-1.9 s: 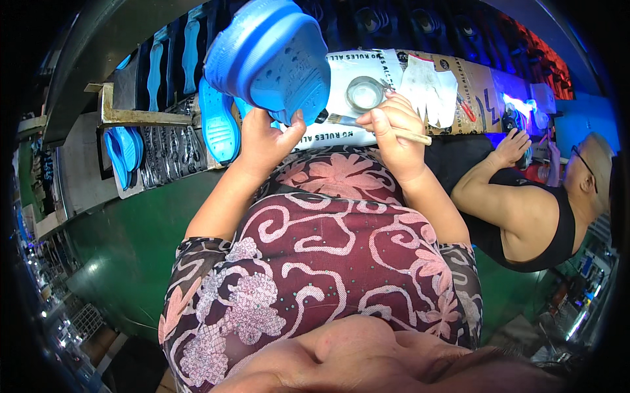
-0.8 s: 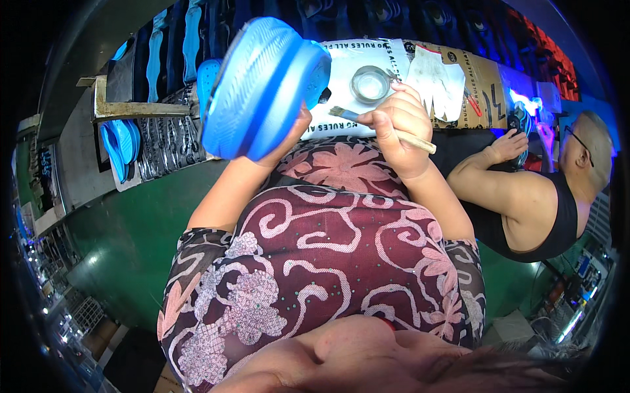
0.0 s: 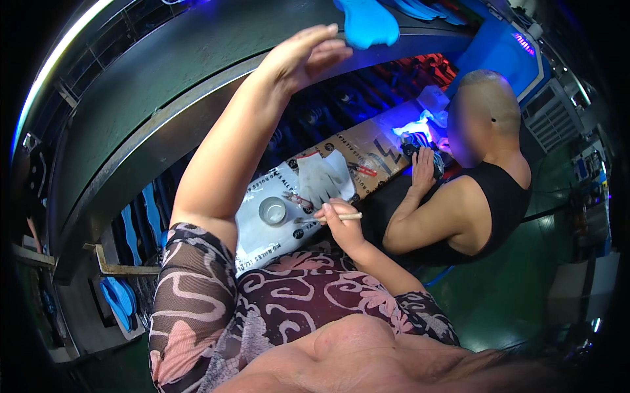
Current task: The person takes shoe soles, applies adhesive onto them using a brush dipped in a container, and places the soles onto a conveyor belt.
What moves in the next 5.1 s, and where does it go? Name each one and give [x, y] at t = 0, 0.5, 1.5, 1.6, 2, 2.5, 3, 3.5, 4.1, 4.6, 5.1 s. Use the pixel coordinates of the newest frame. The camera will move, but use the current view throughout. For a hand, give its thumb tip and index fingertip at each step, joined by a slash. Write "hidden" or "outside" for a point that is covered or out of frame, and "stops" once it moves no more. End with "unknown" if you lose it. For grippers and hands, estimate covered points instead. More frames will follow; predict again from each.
wooden-handled glue brush: [329, 218] [322, 220] [299, 200] [300, 201] [307, 197] [279, 232] [279, 231] [278, 233] [285, 230] [288, 232] [325, 216]
blue shoe sole: [185, 262] [185, 262] [182, 256] [181, 252] [190, 222] [200, 211] [206, 212] [206, 212] [207, 215] [232, 218] [244, 183]
left hand: [338, 36]/[343, 41] [197, 231]/[189, 217] [179, 278]/[181, 278] [180, 275]/[183, 275] [221, 249]/[209, 237] [236, 241]/[222, 229] [237, 243]/[225, 231] [238, 242]/[224, 228] [240, 237]/[227, 224] [247, 237]/[231, 220] [238, 237]/[241, 205]
right hand: [325, 205]/[321, 215] [318, 209]/[312, 218] [290, 197]/[291, 202] [292, 195]/[293, 201] [309, 183]/[299, 195] [271, 223]/[272, 231] [269, 224]/[273, 230] [268, 228]/[273, 232] [274, 221]/[278, 229] [273, 226]/[279, 228] [321, 205]/[316, 216]

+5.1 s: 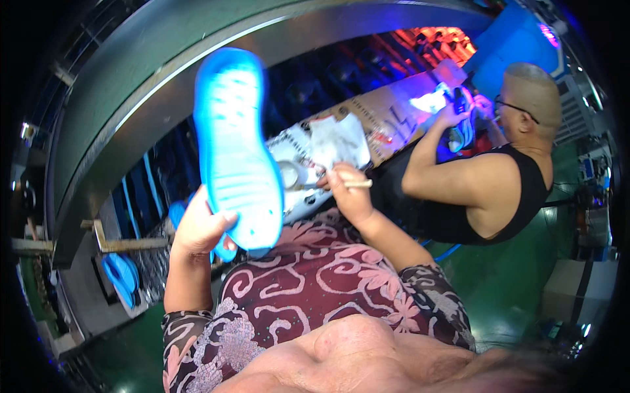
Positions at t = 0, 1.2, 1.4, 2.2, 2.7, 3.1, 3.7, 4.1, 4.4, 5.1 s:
wooden-handled glue brush: [335, 185] [322, 188] [335, 176] [312, 169] [316, 167] [297, 192] [293, 196] [287, 196] stops
blue shoe sole: hidden [214, 226] [214, 222] [211, 209] [182, 220] [199, 181] [202, 181] [210, 182] [215, 183] [232, 193]
left hand: [236, 209]/[242, 172] [212, 239]/[201, 234] [207, 233]/[197, 229] [221, 227]/[223, 227] [219, 226]/[211, 220] [237, 204]/[224, 194] [237, 208]/[225, 196] [241, 211]/[229, 199] [245, 213]/[234, 201] [258, 208]/[241, 189]
right hand: [330, 173]/[325, 184] [318, 177]/[311, 188] [329, 165]/[323, 175] [304, 162]/[304, 167] [313, 156]/[308, 165] [293, 180]/[289, 188] [283, 190]/[285, 196] [276, 191]/[281, 196] [274, 197]/[278, 201] [269, 199]/[276, 199]

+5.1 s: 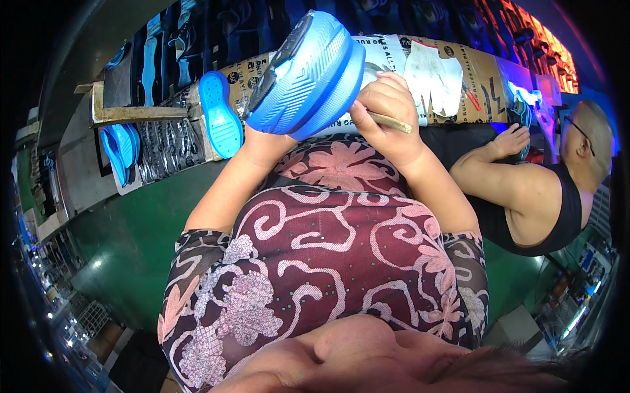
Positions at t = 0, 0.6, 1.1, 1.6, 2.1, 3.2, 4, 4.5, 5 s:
wooden-handled glue brush: [368, 114] [408, 108] [412, 109] [367, 83] [357, 72] [425, 110] [382, 98] [395, 102] [369, 115]
blue shoe sole: [305, 77] [263, 60] [277, 75] [284, 66] [300, 67] hidden hidden hidden hidden
blue shoe sole: [220, 114] [220, 114] [220, 114] [220, 114] [220, 114] hidden [214, 112] [218, 96] [255, 55]
left hand: [325, 107]/[313, 75] [289, 100]/[281, 83] [285, 93]/[285, 93] [300, 84]/[302, 80] [319, 93]/[318, 84] unknown
right hand: [350, 104]/[357, 107] [411, 90]/[399, 98] [425, 92]/[404, 99] [404, 65]/[373, 72] [390, 53]/[358, 61] [442, 105]/[423, 106] [391, 88]/[374, 93] [412, 88]/[395, 94] [362, 107]/[358, 112]

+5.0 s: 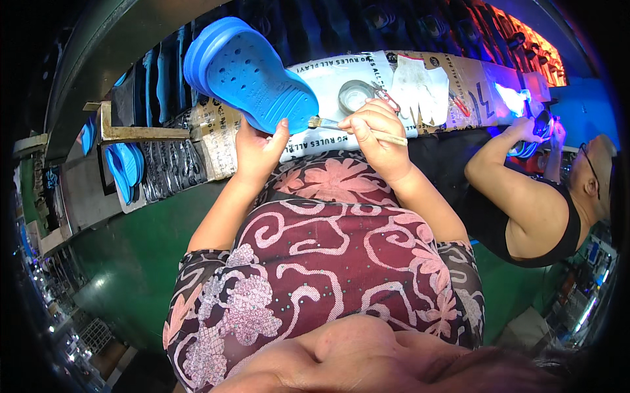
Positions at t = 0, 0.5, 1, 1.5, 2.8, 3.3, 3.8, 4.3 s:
wooden-handled glue brush: [358, 130] [360, 130] [359, 132] [363, 134] [405, 135] [395, 122] [234, 124] [187, 147]
blue shoe sole: [252, 79] [258, 80] [261, 81] [268, 84] hidden hidden hidden hidden
left hand: [285, 121]/[270, 104] [284, 125]/[273, 109] [288, 127]/[276, 110] [292, 127]/[282, 110] unknown
right hand: [351, 123]/[348, 127] [357, 119]/[354, 125] [351, 126]/[352, 131] [355, 126]/[354, 132] [416, 122]/[397, 128] [402, 107]/[380, 116] [221, 136]/[211, 130] [179, 161]/[187, 146]

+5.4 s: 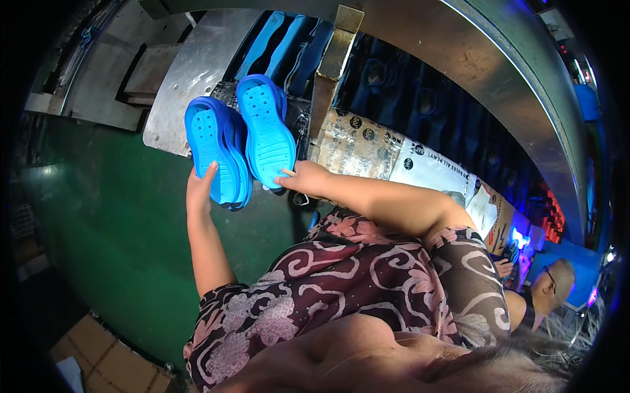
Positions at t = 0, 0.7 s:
wooden-handled glue brush: [288, 173] [307, 167]
stack of blue shoe soles: [217, 151] [232, 168]
stack of blue shoe soles: [266, 131] [286, 162]
left hand: [216, 162]/[213, 156] [238, 182]/[229, 167]
right hand: [278, 183]/[298, 177] [293, 174]/[296, 155]

